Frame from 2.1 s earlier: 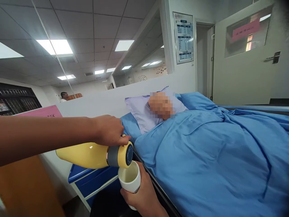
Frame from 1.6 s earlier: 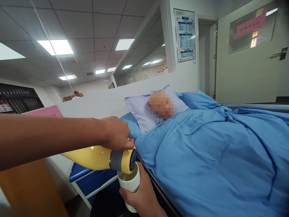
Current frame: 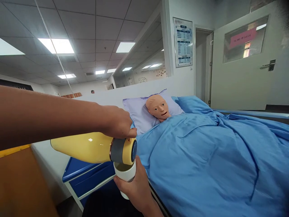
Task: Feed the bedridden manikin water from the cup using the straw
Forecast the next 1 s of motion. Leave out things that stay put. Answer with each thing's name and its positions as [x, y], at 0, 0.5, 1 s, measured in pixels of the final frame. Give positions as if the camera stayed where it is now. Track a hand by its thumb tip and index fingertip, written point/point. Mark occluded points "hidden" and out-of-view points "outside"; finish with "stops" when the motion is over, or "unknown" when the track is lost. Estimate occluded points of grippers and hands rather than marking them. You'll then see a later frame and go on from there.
left hand: [138, 132]/[118, 134] [132, 133]/[118, 135] [131, 136]/[121, 138]

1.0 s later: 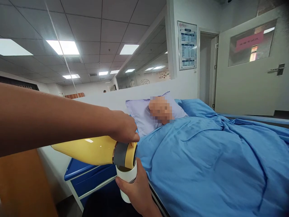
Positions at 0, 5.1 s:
white cup: [126, 177] [178, 123]
right hand: [118, 178]/[124, 162] [174, 120]/[178, 117]

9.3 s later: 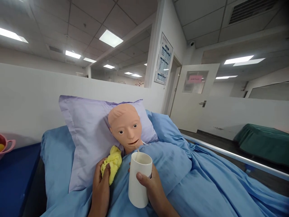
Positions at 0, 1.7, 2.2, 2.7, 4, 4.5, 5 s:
white cup: [140, 179] [139, 174] [144, 175] [149, 175] stops
yellow cloth: [112, 163] [112, 164] [116, 162] [140, 138] [144, 142] [136, 151] [139, 146]
thin clear straw: [137, 154] [137, 153] [149, 154] [162, 154] [160, 154] stops
left hand: [108, 162]/[107, 159] [109, 162]/[108, 158] [118, 164]/[110, 155] [142, 154]/[146, 149] [141, 159]/[148, 153] [140, 167]/[143, 160] [142, 159]/[146, 154]

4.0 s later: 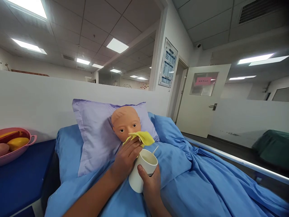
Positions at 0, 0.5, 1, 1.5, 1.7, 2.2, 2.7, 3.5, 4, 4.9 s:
white cup: [143, 171] [143, 170] [144, 169] [140, 171] [138, 170] stops
yellow cloth: [140, 139] [134, 147] [137, 143] [127, 155] [115, 162] stops
thin clear straw: [155, 151] [155, 151] [155, 149] [150, 150] [144, 147] [135, 149] [133, 147] stops
left hand: [137, 153]/[143, 148] [136, 161]/[140, 155] [139, 154]/[142, 150] [121, 165]/[128, 162] [112, 172]/[115, 167] [110, 167]/[110, 163] [110, 167]/[110, 163] [111, 167]/[111, 163] [110, 168]/[112, 166] [111, 168]/[112, 166]
right hand: [139, 162]/[145, 156] [139, 163]/[144, 155] [139, 162]/[145, 155] [135, 164]/[141, 156] [132, 165]/[137, 156] [129, 168]/[133, 157] [135, 160]/[135, 156] [133, 161]/[134, 156] stops

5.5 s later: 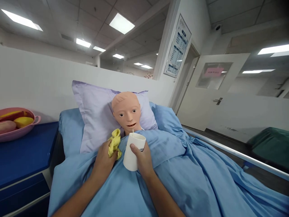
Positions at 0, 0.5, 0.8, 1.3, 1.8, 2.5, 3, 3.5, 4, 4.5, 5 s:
white cup: [134, 152] [142, 150] [142, 149] [141, 149] [140, 150] [140, 150] [141, 150] [140, 150] [95, 148] [53, 146] [14, 145]
yellow cloth: [115, 143] [141, 128] [137, 128] [139, 124] [141, 124] [142, 123] [132, 133] [135, 127] [93, 138] outside outside
thin clear straw: [133, 131] [146, 132] [154, 132] [152, 130] hidden hidden [158, 138] [159, 138] hidden hidden hidden
left hand: [114, 150]/[112, 140] [132, 133]/[139, 130] [134, 137]/[140, 132] [133, 132]/[139, 130] [134, 132]/[141, 130] [131, 129]/[141, 128] [132, 139]/[138, 137] [134, 136]/[140, 132] [86, 142]/[93, 136] outside outside/[4, 152]
right hand: [130, 143]/[133, 138] [137, 144]/[145, 139] stops

